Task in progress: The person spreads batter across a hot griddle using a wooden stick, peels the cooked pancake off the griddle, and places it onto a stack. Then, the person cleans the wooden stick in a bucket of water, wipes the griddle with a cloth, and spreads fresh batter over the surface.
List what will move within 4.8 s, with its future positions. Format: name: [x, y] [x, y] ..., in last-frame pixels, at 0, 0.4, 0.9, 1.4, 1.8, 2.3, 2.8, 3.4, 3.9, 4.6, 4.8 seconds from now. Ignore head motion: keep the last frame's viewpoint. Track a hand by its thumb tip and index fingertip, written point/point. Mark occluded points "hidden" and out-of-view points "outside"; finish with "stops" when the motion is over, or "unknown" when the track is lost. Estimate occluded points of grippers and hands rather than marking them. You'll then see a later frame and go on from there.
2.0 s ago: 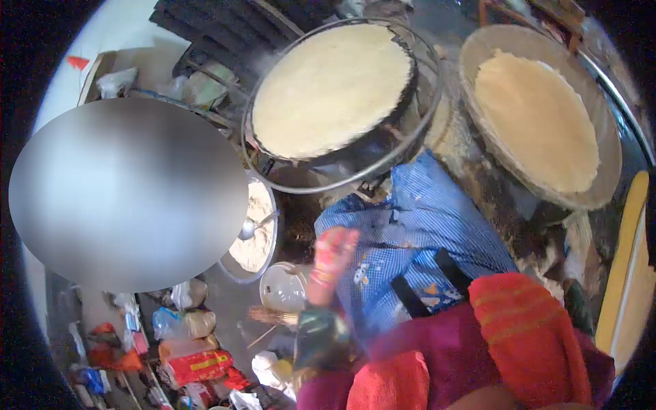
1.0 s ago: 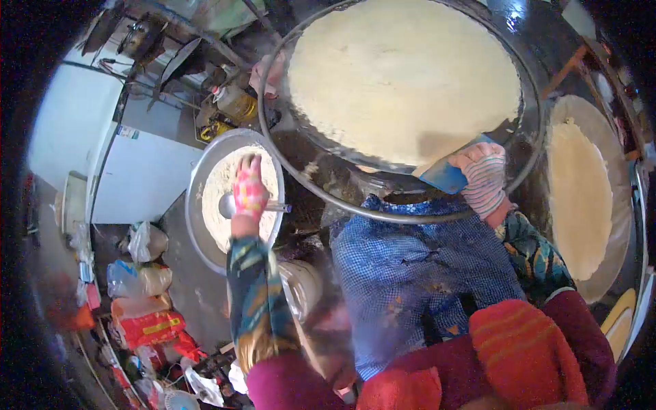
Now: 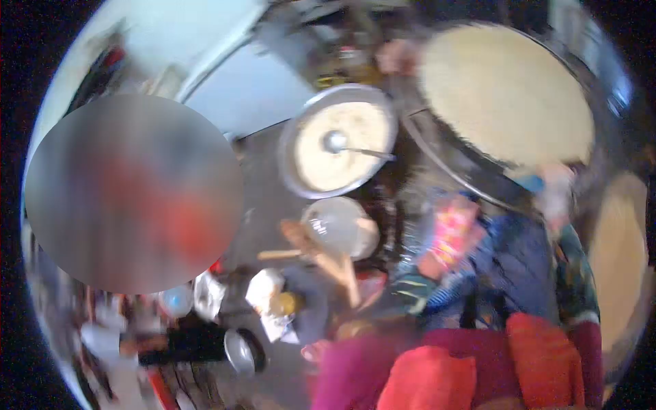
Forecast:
large thin pancake: [505, 97] [513, 104] [519, 94] [513, 80] [513, 88] [509, 85] [521, 78] [524, 85] [518, 90] [531, 72] [544, 72]
blue scraper: [527, 181] [529, 175] [510, 149] [468, 95] [464, 95] [465, 107] [469, 85] [475, 66] [485, 66] [499, 68] [518, 66]
left hand: [481, 229]/[475, 212] [461, 222]/[449, 204] [462, 213]/[452, 195] [365, 116]/[370, 98] [423, 149]/[425, 147] [503, 254]/[503, 228] [469, 220]/[452, 193] [474, 215]/[460, 187] [477, 215]/[466, 189] [478, 209]/[467, 190] [477, 206]/[466, 187]
right hand: [541, 177]/[544, 172] [530, 169]/[532, 168] [509, 153]/[510, 149] [481, 116]/[478, 111] [470, 113]/[468, 111] [480, 116]/[478, 111] [479, 106]/[478, 105] [477, 85]/[476, 85] [509, 133]/[508, 129] [497, 85]/[498, 86] [521, 79]/[523, 80]

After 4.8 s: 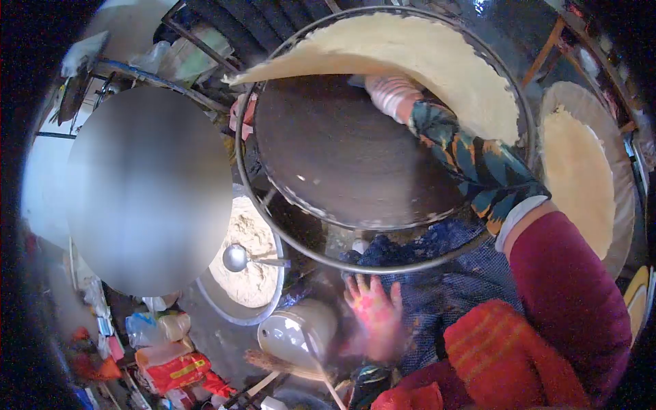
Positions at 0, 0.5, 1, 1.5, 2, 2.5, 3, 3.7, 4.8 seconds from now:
large thin pancake: [400, 49] [426, 105] [424, 103] [383, 111] [425, 148] [582, 221] [545, 275] stops
blue scraper: [359, 81] [546, 253] [577, 316] [583, 331] [583, 331] hidden hidden hidden hidden
long flat wooden stick: [328, 385] [328, 385] [328, 385] [328, 385] [328, 385] [328, 385] [328, 385] [297, 389] [286, 368]
left hand: [396, 284]/[374, 270] [386, 290]/[367, 281] [411, 207]/[381, 176] [369, 163]/[335, 144] [394, 206]/[364, 173] [507, 312]/[515, 283] [335, 402]/[331, 392] [330, 387]/[325, 377] [324, 384]/[297, 378]
right hand: [374, 81]/[378, 79] [541, 279]/[542, 269] [567, 321]/[574, 319] [548, 281]/[546, 276] [530, 179]/[529, 175] [584, 246]/[586, 240] [438, 305]/[433, 290] [312, 393]/[327, 389] [327, 368]/[328, 359]

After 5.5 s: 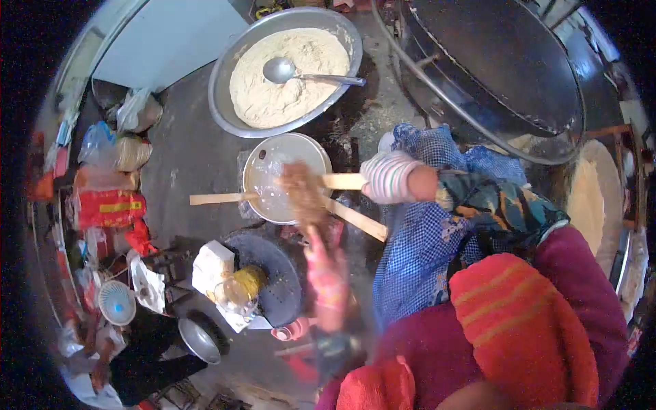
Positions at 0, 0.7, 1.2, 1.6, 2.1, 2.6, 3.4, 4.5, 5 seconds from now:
long flat wooden stick: [338, 181] [369, 200] [393, 85] [402, 77] [394, 79] [379, 82] [394, 73] [404, 59] [397, 63]
straw hand brush: [310, 205] [272, 208] [306, 129] [308, 145] [281, 153] [297, 197] [238, 63] [340, 62] [347, 44]
left hand: [341, 248]/[311, 225] [296, 219]/[265, 197] [310, 169]/[301, 133] [314, 159]/[302, 129] [284, 142]/[272, 130] [289, 177]/[280, 174] [230, 54]/[238, 53] [344, 53]/[334, 41] [347, 34]/[349, 35]
right hand: [369, 189]/[380, 182] [467, 227]/[472, 216] [442, 163]/[439, 173] [445, 170]/[444, 165] [440, 161]/[441, 163] [433, 159]/[435, 163] [436, 166]/[440, 169] [446, 160]/[447, 164] [447, 162]/[451, 165]

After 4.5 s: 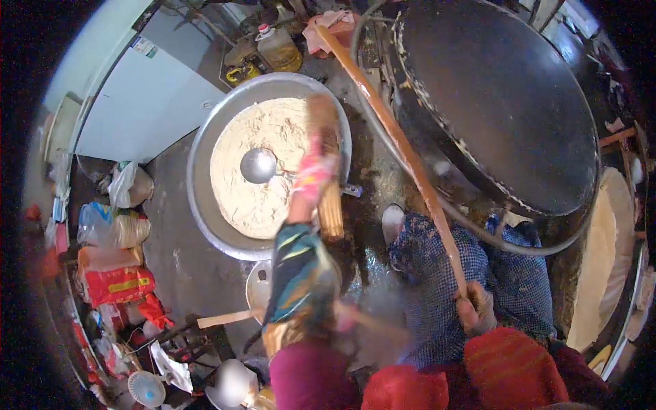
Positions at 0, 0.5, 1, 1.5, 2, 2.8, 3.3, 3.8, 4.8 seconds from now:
long flat wooden stick: [406, 154] [397, 162] [362, 176] [408, 160] [418, 70] [589, 114] [383, 208] [384, 277] hidden
straw hand brush: [326, 169] [331, 130] [333, 223] [308, 286] [232, 294] [238, 304] stops
metal ladle: [285, 173] [285, 173] [285, 173] [285, 173] [285, 173] [250, 148] [277, 160] [263, 181] [263, 181]
left hand: [329, 156]/[314, 135] [329, 115]/[332, 114] [338, 214]/[326, 184] [311, 269]/[263, 222] [245, 281]/[210, 279] [259, 170]/[266, 170] [274, 196]/[278, 201] [360, 347]/[352, 297] [524, 352]/[518, 345]
right hand: [459, 300]/[461, 296] [460, 299]/[465, 296] [448, 298]/[450, 287] [474, 290]/[474, 283] [452, 206]/[462, 196] [565, 229]/[562, 232] [477, 304]/[475, 297] [488, 319]/[490, 320] [531, 327]/[530, 328]

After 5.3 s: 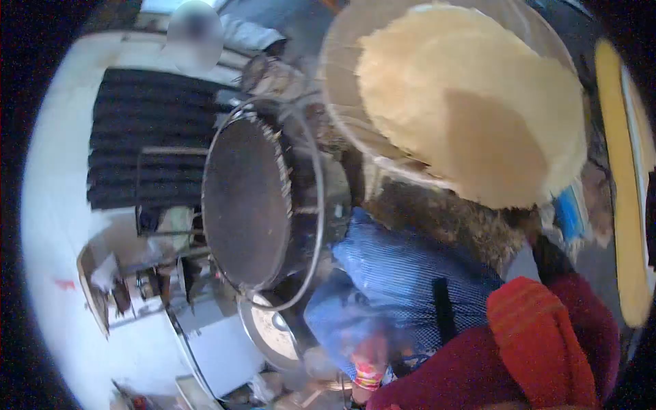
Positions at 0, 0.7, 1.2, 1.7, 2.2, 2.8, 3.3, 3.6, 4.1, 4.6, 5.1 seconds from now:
grey wiping cloth: hidden [231, 265] [252, 227] [240, 273] [256, 189] [267, 226] [255, 292] [254, 255] [226, 229] [267, 203] [226, 252]
round black griddle with metal ring: [248, 203] [248, 203] [248, 203] [248, 203] [262, 211] [257, 210] stops
left hand: [382, 342]/[378, 334] [338, 337]/[331, 333] [332, 342]/[325, 336] [269, 329]/[256, 323] [288, 299]/[286, 304] [307, 324]/[290, 319] [309, 316]/[291, 312] [312, 323]/[293, 326] [300, 319]/[288, 321] [306, 315]/[291, 317] [300, 315]/[287, 317]
right hand: [509, 211]/[515, 207] [262, 298]/[248, 282] [253, 241]/[239, 223] [241, 299]/[228, 280] [252, 199]/[236, 190] [257, 222]/[246, 206] [250, 297]/[237, 283] [251, 256]/[236, 241] [226, 240]/[215, 227] [260, 206]/[248, 188] [225, 260]/[221, 248]

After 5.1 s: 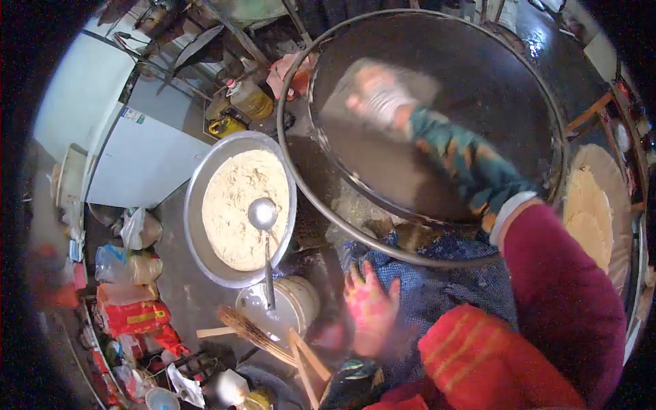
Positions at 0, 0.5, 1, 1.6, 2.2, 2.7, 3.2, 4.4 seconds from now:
large thin pancake: [587, 220] [587, 220] [587, 220] [587, 220] [590, 299] [612, 238] [586, 219] [586, 219]
grey wiping cloth: [377, 97] [516, 171] [502, 268] [526, 358] hidden hidden hidden hidden
left hand: [396, 281]/[365, 262] [408, 280]/[380, 259] [484, 311]/[472, 285] [522, 349]/[521, 344] [494, 365]/[497, 356] [458, 349]/[456, 342] [454, 342]/[451, 336] outside/[394, 405]
right hand: [362, 102]/[373, 85] [501, 170]/[512, 149] [478, 324]/[494, 282] [517, 359]/[524, 352] [566, 337]/[571, 330] unknown

